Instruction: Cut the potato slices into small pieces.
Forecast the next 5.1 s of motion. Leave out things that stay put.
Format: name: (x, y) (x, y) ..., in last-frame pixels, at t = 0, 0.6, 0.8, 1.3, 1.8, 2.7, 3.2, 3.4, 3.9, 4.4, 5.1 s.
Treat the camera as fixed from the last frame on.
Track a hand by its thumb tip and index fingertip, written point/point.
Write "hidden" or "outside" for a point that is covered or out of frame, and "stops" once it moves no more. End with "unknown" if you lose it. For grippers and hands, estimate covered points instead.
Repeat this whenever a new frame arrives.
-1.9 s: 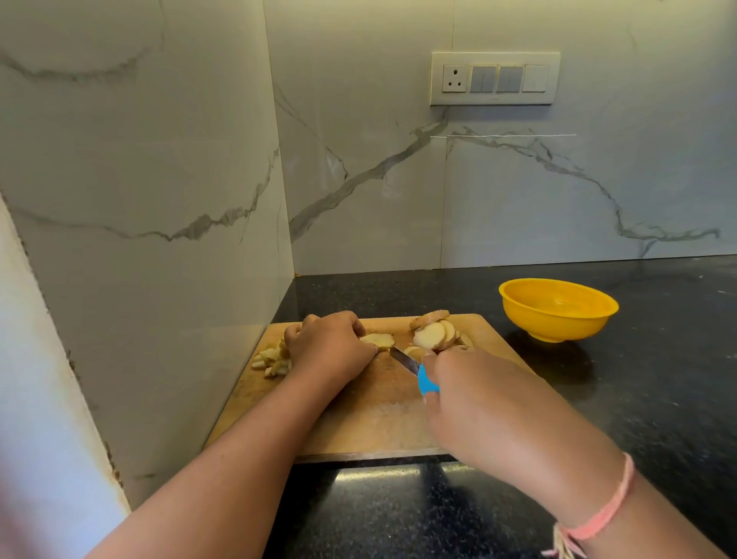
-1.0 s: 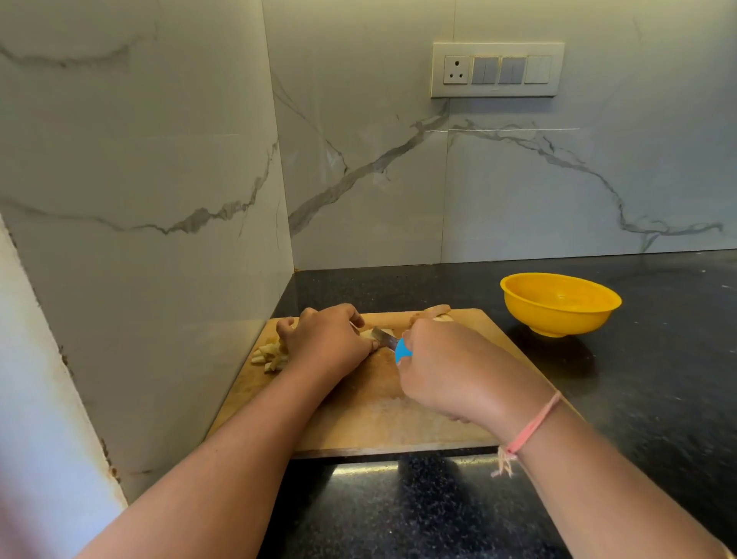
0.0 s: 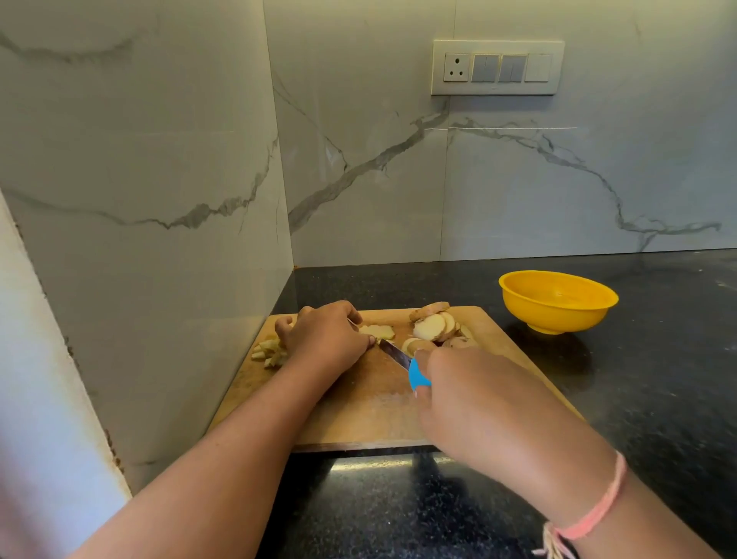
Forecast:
blue-handled knife: (415, 369) (386, 342) (376, 339) (404, 377) (410, 291) (415, 292) stops
left hand: (373, 326)/(356, 315) (355, 325)/(348, 307) (355, 321)/(350, 306) (355, 324)/(351, 306) (350, 318)/(354, 314) (356, 319)/(359, 315) (385, 334)/(389, 318) (382, 333)/(387, 321) (392, 329)/(397, 318) (370, 323)/(384, 318) (378, 332)/(378, 326)
right hand: (413, 389)/(407, 358) (383, 349)/(385, 341) (374, 351)/(376, 354) (395, 391)/(397, 374) (416, 286)/(411, 279) (418, 289)/(417, 285) stops

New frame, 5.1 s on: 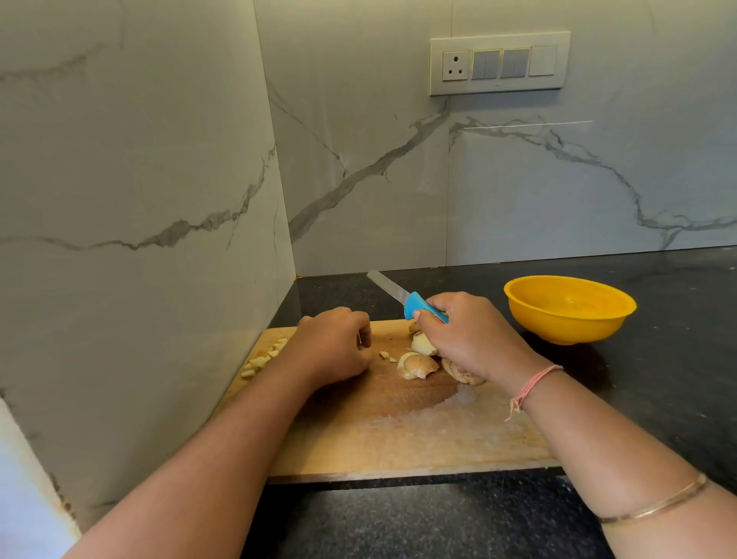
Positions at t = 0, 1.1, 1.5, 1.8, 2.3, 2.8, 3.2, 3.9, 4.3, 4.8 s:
blue-handled knife: (413, 303) (415, 303) (416, 302) (417, 299) (428, 288) (434, 282) (434, 281) (441, 275) (442, 275) (436, 279)
pale potato slice: hidden (355, 339) (349, 356) (349, 362) hidden hidden hidden hidden hidden hidden
thick potato slice with dark specks: (427, 322) (427, 322) (427, 322) (427, 322) (427, 322) (427, 322) (432, 317) (430, 309) (408, 309) (380, 337)
left hand: (374, 346)/(374, 340) (365, 346)/(374, 332) (344, 352)/(361, 348) (357, 327)/(363, 321) (391, 333)/(401, 318) (423, 324)/(427, 303) (423, 314)/(424, 304) (422, 307)/(434, 284) (409, 303)/(416, 290) (379, 344)/(387, 318)
right hand: (418, 300)/(416, 301) (418, 300)/(419, 301) (420, 298)/(420, 296) (422, 295)/(422, 286) (433, 286)/(433, 280) (438, 280)/(441, 272) (438, 280)/(441, 273) (446, 274)/(448, 277) (449, 273)/(450, 273) (441, 278)/(445, 275)

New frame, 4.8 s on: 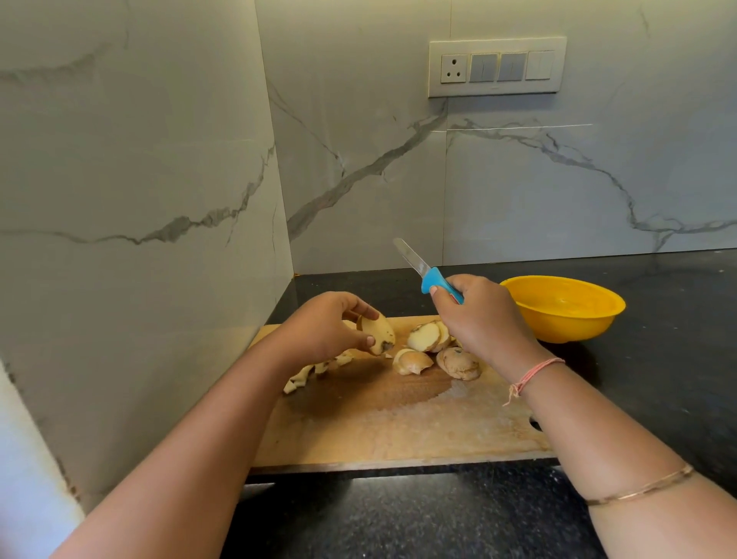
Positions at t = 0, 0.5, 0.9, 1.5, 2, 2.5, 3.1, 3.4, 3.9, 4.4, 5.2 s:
blue-handled knife: (432, 278) (390, 305) (391, 311) (405, 287) (403, 299) (408, 294) (413, 296) (413, 298) (409, 304) (410, 301) (406, 309)
thick potato slice with dark specks: (377, 333) (367, 360) (366, 362) (356, 305) (358, 296) (369, 297) (373, 290) (364, 280) (371, 300) (368, 292) (360, 291)
left hand: (375, 340)/(383, 316) (360, 370)/(371, 338) (366, 374)/(371, 332) (347, 290)/(352, 278) (353, 283)/(362, 273) (364, 286)/(377, 278) (367, 279)/(376, 268) (358, 270)/(365, 257) (371, 286)/(376, 279) (363, 277)/(368, 268) (354, 276)/(360, 266)
right hand: (437, 277)/(440, 274) (394, 307)/(393, 320) (389, 311)/(393, 323) (393, 298)/(392, 299) (364, 320)/(400, 318) (362, 311)/(398, 312) (365, 298)/(405, 318) (369, 294)/(410, 328) (366, 308)/(406, 329) (368, 309)/(405, 323) (368, 303)/(406, 343)

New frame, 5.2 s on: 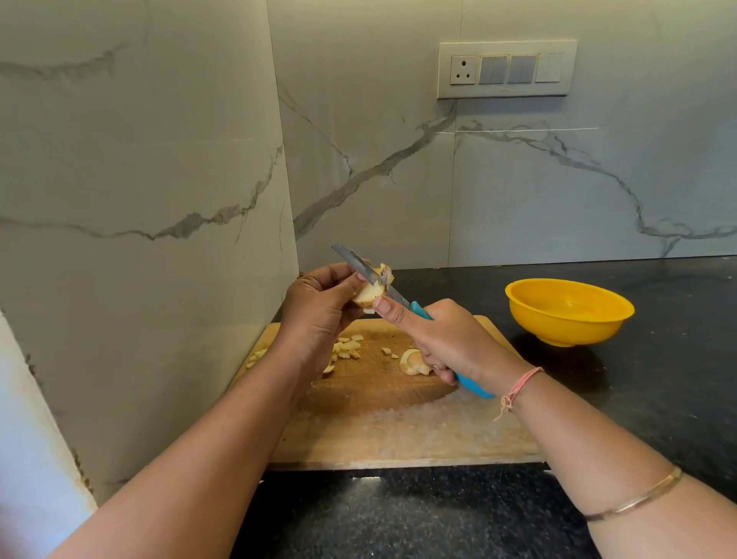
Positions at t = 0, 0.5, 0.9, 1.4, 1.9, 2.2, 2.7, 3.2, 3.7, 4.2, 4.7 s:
blue-handled knife: (415, 309) (414, 311) (413, 312) (420, 287) (426, 279) (428, 277) (484, 270) (474, 298) (405, 324) (422, 297) (465, 283)
thick potato slice with dark specks: (370, 290) (372, 292) (355, 292) (381, 307) (368, 306) (364, 303) (360, 301) (361, 307) (340, 303) (382, 313) (434, 291)
dark potato scrap: (385, 274) (391, 281) (368, 275) (406, 303) (411, 296) (411, 295) (436, 309) (461, 322) (485, 335) stops
small square potato piece: hidden hidden (356, 311) (376, 354) (396, 396) stops
left hand: (363, 276)/(369, 265) (362, 282)/(371, 269) (342, 277)/(341, 270) (369, 286)/(372, 279) (356, 298)/(356, 293) (350, 293)/(348, 289) (344, 287)/(342, 280) (345, 291)/(342, 284) (327, 294)/(325, 288) (376, 298)/(369, 289) (395, 358)/(393, 345)
right hand: (378, 302)/(414, 344) (376, 298)/(420, 349) (376, 303)/(415, 340) (387, 303)/(401, 298) (391, 295)/(406, 288) (392, 295)/(403, 291) (456, 286)/(477, 274) (466, 307)/(481, 296) (391, 347)/(396, 339) (390, 305)/(397, 317) (430, 290)/(438, 293)

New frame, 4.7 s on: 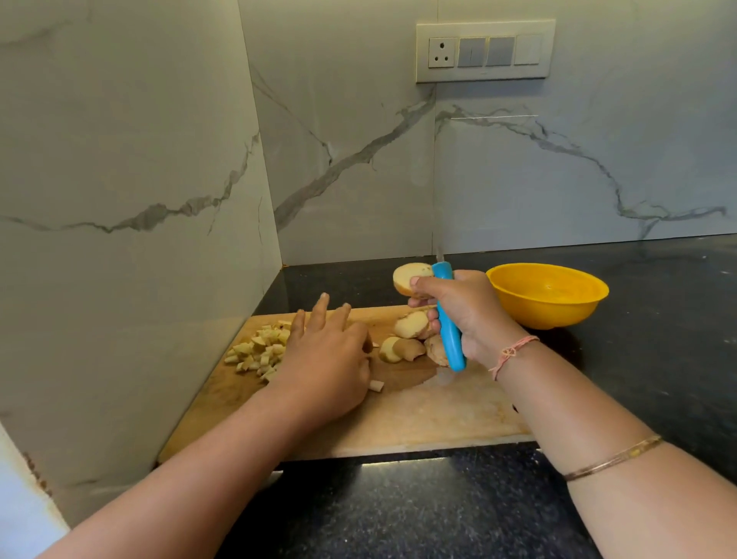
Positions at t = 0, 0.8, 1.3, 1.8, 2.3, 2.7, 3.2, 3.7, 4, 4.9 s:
blue-handled knife: (442, 270) (438, 272) (433, 273) (425, 280) (387, 323) (392, 311) (397, 340) (380, 355) (365, 357) (372, 368)
thick potato slice with dark specks: (412, 278) (409, 280) (404, 282) (396, 291) (368, 354) (373, 353) (354, 350) stops
left hand: (374, 347)/(372, 333) (375, 334)/(383, 332) (374, 327)/(384, 320) (345, 326)/(355, 323) (342, 343)/(360, 316) (376, 359)/(370, 319) (362, 351)/(343, 318) (363, 348)/(342, 317) (362, 343)/(342, 318) (358, 360)/(340, 332)
right hand: (408, 277)/(417, 281) (407, 275)/(416, 279) (402, 277)/(412, 280) (393, 289)/(404, 293) (361, 336)/(380, 344) (376, 324)/(386, 332) (396, 350)/(393, 335) (374, 370)/(379, 361) (366, 374)/(367, 368) (366, 384)/(374, 371)

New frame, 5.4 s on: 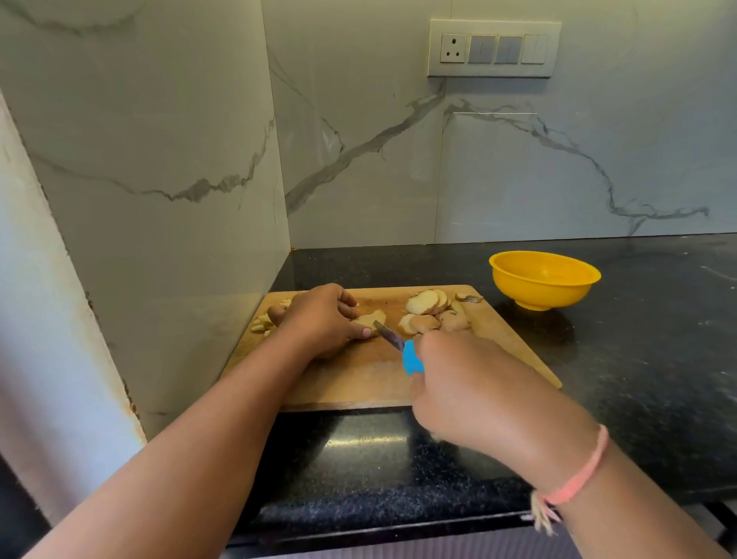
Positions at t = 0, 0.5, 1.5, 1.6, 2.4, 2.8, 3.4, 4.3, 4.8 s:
blue-handled knife: (410, 352) (392, 334) (411, 296) (400, 275) (374, 264) (378, 274) (403, 317) (385, 320) (415, 354)
left hand: (373, 330)/(356, 306) (363, 332)/(354, 308) (355, 330)/(350, 306) (357, 330)/(352, 306) (377, 320)/(354, 290) (374, 330)/(364, 296) (372, 330)/(364, 302) (375, 326)/(362, 291) (372, 329)/(359, 295)
right hand: (402, 368)/(398, 350) (386, 343)/(390, 333) (408, 309)/(414, 310) (402, 286)/(409, 295) (372, 272)/(376, 278) (375, 284)/(379, 286) (401, 319)/(401, 315) (378, 334)/(387, 336) (405, 368)/(401, 355)

